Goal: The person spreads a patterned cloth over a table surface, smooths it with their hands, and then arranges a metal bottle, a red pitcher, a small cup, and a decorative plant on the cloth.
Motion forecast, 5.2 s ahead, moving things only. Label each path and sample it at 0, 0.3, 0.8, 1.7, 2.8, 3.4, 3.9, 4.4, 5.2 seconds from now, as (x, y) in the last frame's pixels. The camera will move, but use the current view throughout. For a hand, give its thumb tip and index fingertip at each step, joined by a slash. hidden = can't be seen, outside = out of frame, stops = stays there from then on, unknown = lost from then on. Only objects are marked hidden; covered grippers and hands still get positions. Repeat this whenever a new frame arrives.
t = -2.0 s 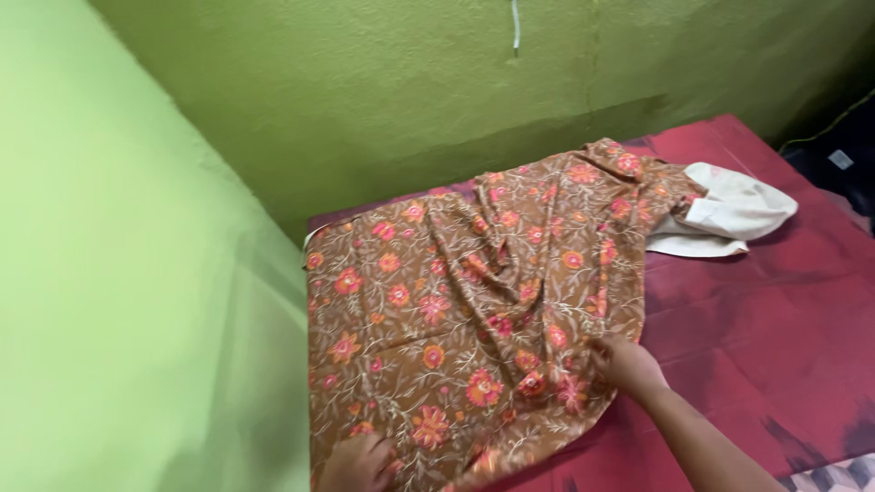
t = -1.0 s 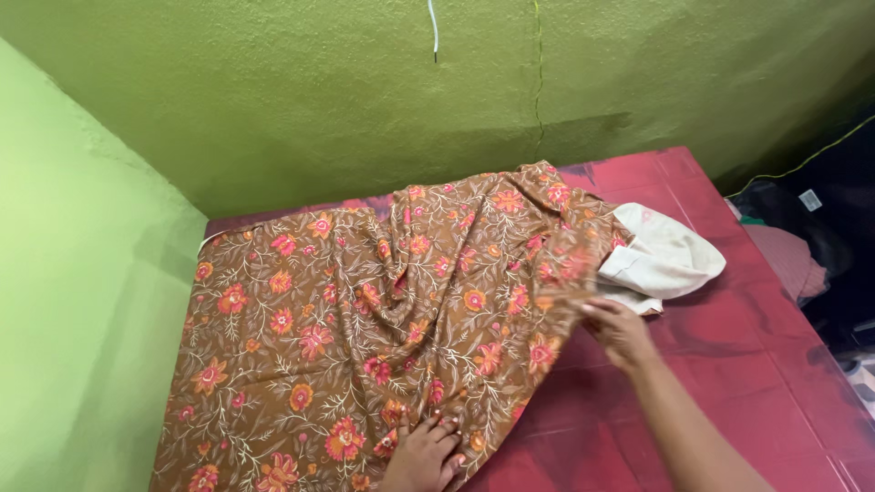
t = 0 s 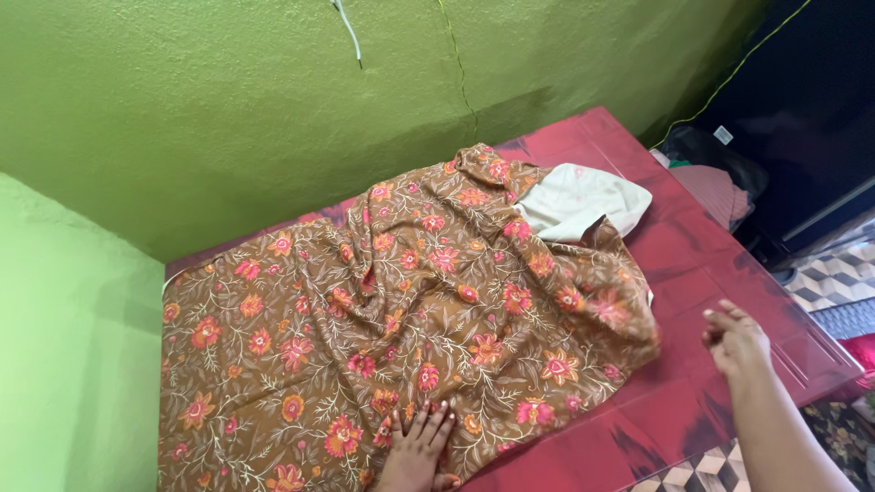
brown floral cloth: (403, 328) (398, 321) (430, 295) (462, 298) (465, 310) (467, 312) (476, 311) (459, 316) (513, 310)
left hand: (462, 481)/(448, 414) (487, 458)/(481, 404) (510, 437)/(503, 401) (599, 411)/(587, 382) (636, 424)/(634, 378) (637, 431)/(635, 406) (655, 429)/(661, 415) (660, 430)/(656, 425) (680, 449)/(686, 434)
right hand: (703, 306)/(718, 291) (623, 336)/(621, 311) (663, 369)/(669, 348) (665, 285)/(660, 260) (729, 282)/(724, 275) (757, 261)/(756, 250) (770, 170)/(760, 160) (708, 253)/(698, 246) (796, 239)/(841, 202)

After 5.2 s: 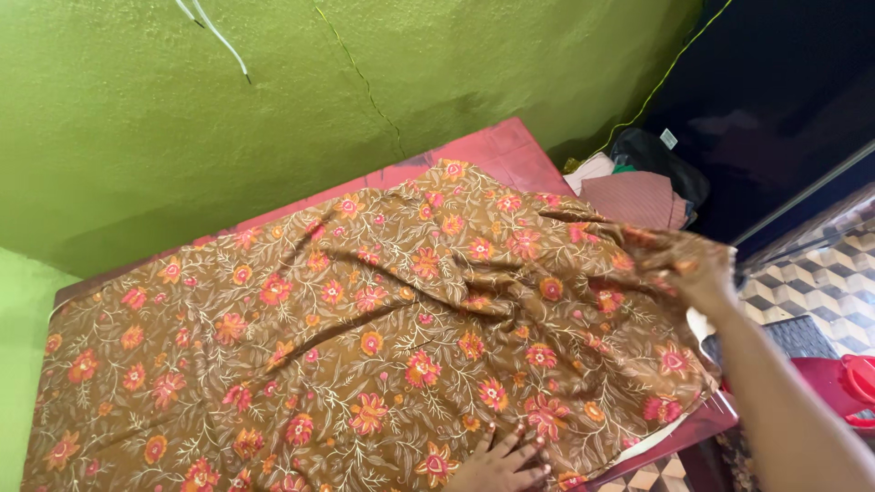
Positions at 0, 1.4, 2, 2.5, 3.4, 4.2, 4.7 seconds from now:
brown floral cloth: (376, 342) (343, 377) (321, 387) (303, 400) (274, 402) (301, 408) (325, 400)
left hand: (530, 489)/(543, 472) outside/(341, 450) outside outside outside outside outside
right hand: (657, 273)/(702, 236) (498, 416)/(496, 371) outside/(366, 450) outside outside outside/(327, 451) (396, 476)/(405, 417)

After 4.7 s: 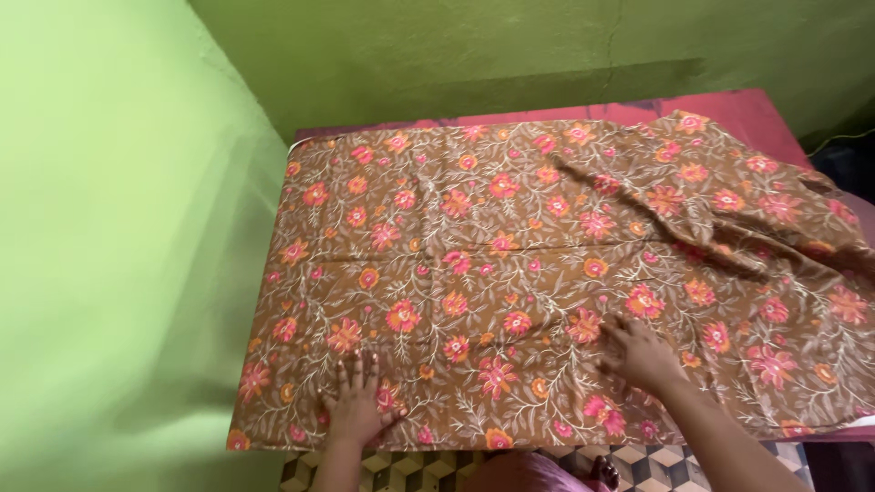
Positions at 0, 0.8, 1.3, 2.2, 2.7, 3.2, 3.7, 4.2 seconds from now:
brown floral cloth: (540, 287) (559, 270) (586, 224) (577, 218) (580, 219) (566, 229) (567, 221) (558, 224)
left hand: (406, 412)/(372, 359) (618, 334)/(590, 284) (659, 320)/(629, 264) (718, 298)/(686, 264) (721, 308)/(681, 258) (710, 310)/(682, 261) (702, 298)/(682, 259) (709, 301)/(679, 264)
right hand: (593, 368)/(602, 324) (723, 298)/(727, 266) (808, 200)/(798, 194) (794, 180)/(780, 172) (782, 191)/(778, 178) (776, 177)/(768, 176) (792, 165)/(815, 137) (780, 180)/(783, 175)

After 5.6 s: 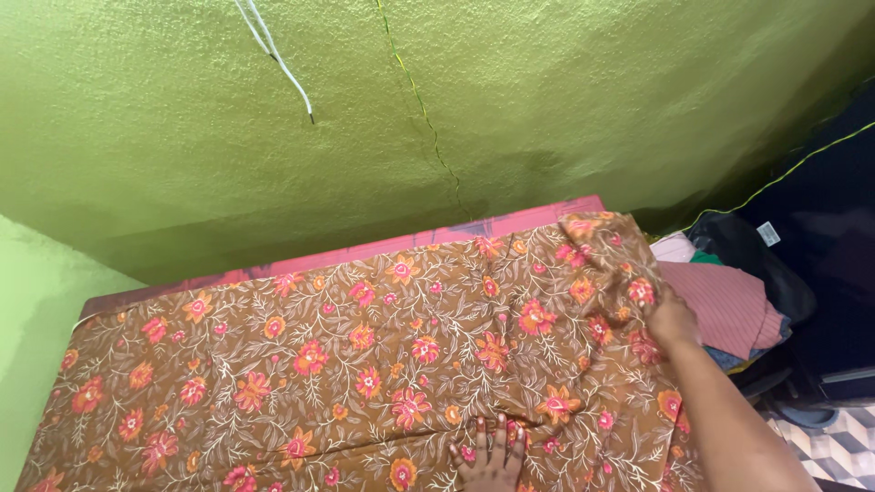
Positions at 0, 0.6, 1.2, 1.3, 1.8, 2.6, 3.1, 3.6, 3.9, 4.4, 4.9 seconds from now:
brown floral cloth: (376, 390) (374, 389) (385, 386) (384, 385) (376, 384) (379, 384) (378, 383) (383, 366) (389, 363) (376, 380) (380, 428)
left hand: (541, 483)/(519, 429) (541, 484)/(520, 431) (538, 484)/(516, 430) (536, 484)/(514, 428) (520, 465)/(493, 412) (380, 378)/(330, 352) (375, 363)/(325, 336) (372, 347)/(324, 321) (371, 342)/(326, 318) (374, 370)/(331, 343) outside
right hand: (640, 301)/(662, 278) (589, 325)/(584, 314) (706, 255)/(716, 259) (702, 262)/(741, 252) (563, 350)/(575, 317) (556, 320)/(568, 287) (551, 307)/(560, 272) (549, 290)/(564, 261) (549, 291)/(563, 262) (575, 325)/(584, 289) (597, 470)/(621, 421)

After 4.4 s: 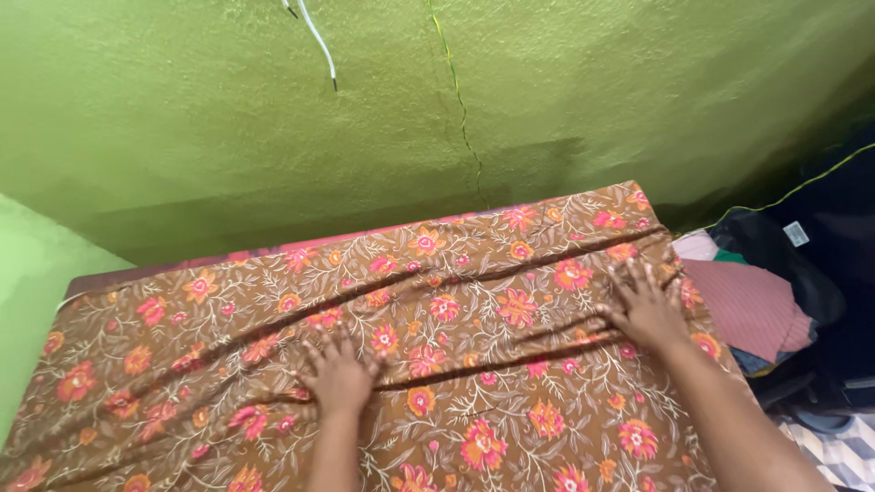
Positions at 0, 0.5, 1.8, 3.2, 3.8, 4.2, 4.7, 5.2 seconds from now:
brown floral cloth: (390, 362) (397, 410) outside outside (362, 478) (334, 483) (302, 479) (273, 463)
left hand: (388, 351)/(342, 323) outside/(445, 490) outside outside outside outside outside outside
right hand: (600, 307)/(608, 269) (630, 456)/(653, 406) outside outside outside outside outside outside

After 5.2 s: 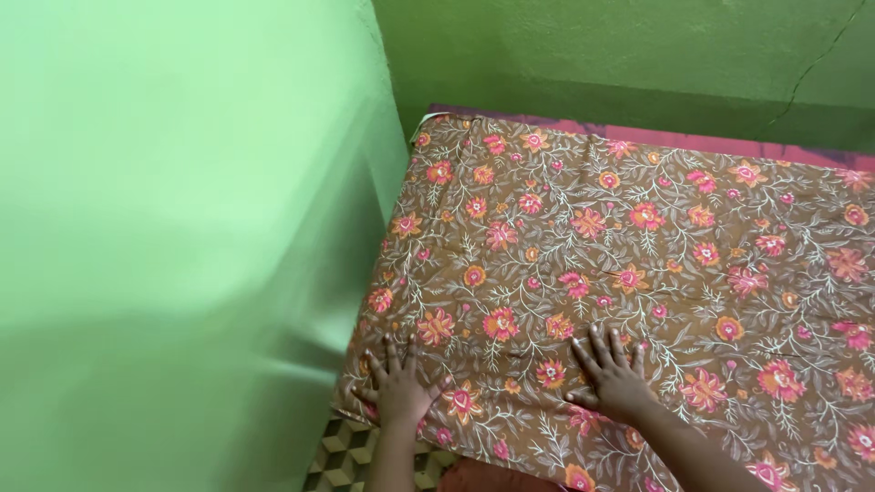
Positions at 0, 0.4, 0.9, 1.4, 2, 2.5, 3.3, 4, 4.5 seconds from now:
brown floral cloth: (615, 301) (618, 303) (628, 281) (620, 281) (624, 274) (611, 267) (629, 275) (667, 308) (692, 343)
left hand: (451, 380)/(411, 339) (450, 362)/(415, 323) (522, 227)/(502, 198) (521, 209)/(498, 180) (544, 181)/(529, 167) (542, 176)/(526, 154) (598, 224)/(579, 187) (615, 373)/(598, 328) (606, 398)/(585, 347)
right hand: (565, 397)/(573, 341) (580, 362)/(599, 316) (686, 256)/(709, 237) (683, 241)/(706, 221) (699, 194)/(708, 187) (686, 185)/(703, 171) (734, 235)/(763, 210) (708, 325)/(732, 298) (829, 468)/(871, 447)

